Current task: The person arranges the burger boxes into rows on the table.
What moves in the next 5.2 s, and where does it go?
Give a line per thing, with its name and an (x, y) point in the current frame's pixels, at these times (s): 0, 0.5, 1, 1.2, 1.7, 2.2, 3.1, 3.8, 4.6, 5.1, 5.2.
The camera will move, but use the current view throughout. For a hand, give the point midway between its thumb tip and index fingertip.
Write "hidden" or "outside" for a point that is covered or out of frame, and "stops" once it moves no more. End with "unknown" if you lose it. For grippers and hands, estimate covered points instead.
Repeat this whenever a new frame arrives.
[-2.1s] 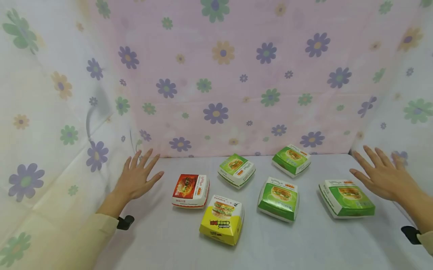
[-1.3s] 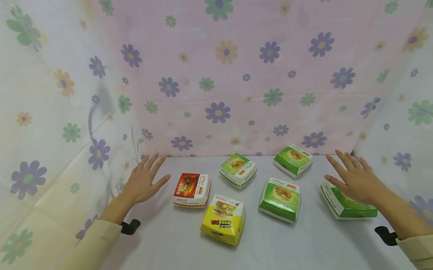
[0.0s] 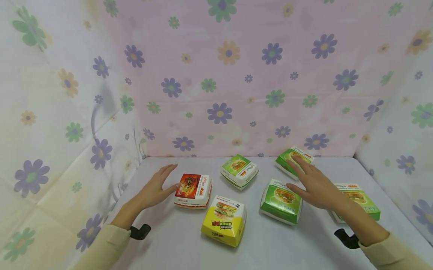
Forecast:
red and white burger box: (194, 191) (194, 191) (194, 191) (194, 191) (194, 191) (194, 190) (194, 189) (194, 189) (195, 183) (200, 163) (200, 161)
left hand: (174, 175) (177, 177) (178, 181) (177, 182) (177, 184) (180, 189) (179, 180) (177, 184) (181, 177) (186, 158) (186, 157)
right hand: (282, 173) (258, 175) (232, 174) (223, 173) (207, 173) (199, 177) (203, 186) (203, 185) (204, 185) (206, 167) (207, 166)

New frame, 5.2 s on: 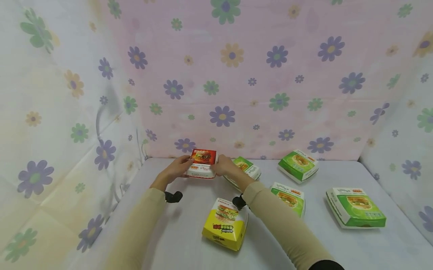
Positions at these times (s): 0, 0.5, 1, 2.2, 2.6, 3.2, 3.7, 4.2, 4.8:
left hand: (189, 158) (189, 160) (186, 159) (190, 175) (199, 191) (210, 208) (211, 205) (206, 202) (209, 206)
right hand: (209, 168) (211, 166) (212, 166) (229, 177) (237, 193) (235, 208) (237, 221) (238, 217) (233, 220)

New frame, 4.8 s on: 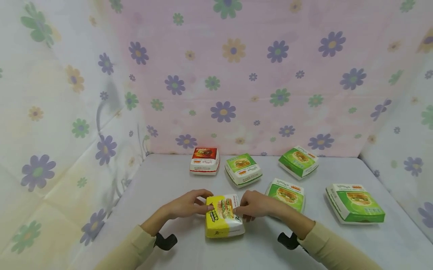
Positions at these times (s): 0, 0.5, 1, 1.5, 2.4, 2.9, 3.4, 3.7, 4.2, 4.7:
yellow and white burger box: (224, 216) (222, 215) (222, 215) (222, 214) (222, 213) (222, 213) (218, 209) (213, 207) (207, 204) (202, 202)
left hand: (210, 202) (210, 197) (207, 204) (209, 198) (204, 200) (206, 201) (202, 197) (198, 194) (191, 191) (186, 190)
right hand: (234, 215) (237, 217) (230, 200) (237, 218) (232, 215) (231, 217) (226, 213) (222, 210) (215, 207) (210, 205)

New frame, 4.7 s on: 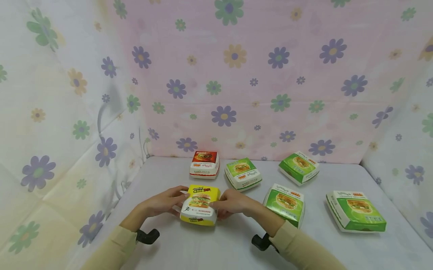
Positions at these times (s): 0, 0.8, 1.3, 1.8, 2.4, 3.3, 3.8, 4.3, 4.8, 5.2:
left hand: (185, 193) (179, 193) (178, 193) (176, 193) (178, 184) (214, 171) (225, 169) (231, 174) stops
right hand: (208, 209) (202, 208) (201, 208) (205, 207) (218, 203) (253, 180) (257, 165) (252, 166) (249, 170) (249, 172)

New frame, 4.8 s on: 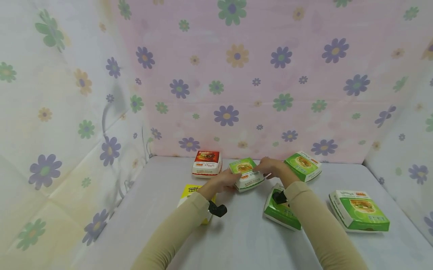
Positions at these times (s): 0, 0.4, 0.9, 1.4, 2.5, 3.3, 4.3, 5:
light green and white burger box: (246, 174) (246, 174) (246, 174) (247, 171) (250, 164) stops
left hand: (236, 173) (234, 175) (232, 173) (233, 170) (237, 164) (232, 162) (261, 198) (267, 203)
right hand: (251, 170) (251, 172) (252, 174) (252, 171) (257, 165) (267, 169) (289, 190) (288, 193)

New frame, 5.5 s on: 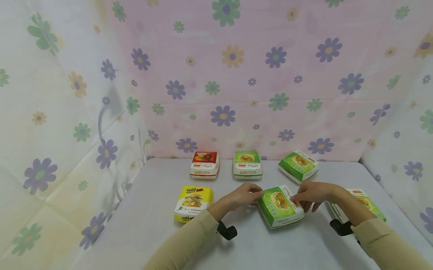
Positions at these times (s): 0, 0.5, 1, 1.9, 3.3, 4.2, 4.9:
green and white burger box: (280, 206) (280, 207) (280, 206) (275, 208) (271, 207) (251, 208) (251, 209)
left hand: (259, 193) (255, 195) (259, 200) (253, 198) (251, 195) (235, 195) (231, 191)
right hand: (291, 204) (281, 188) (280, 191) (277, 193) (279, 206) (261, 208) (266, 207)

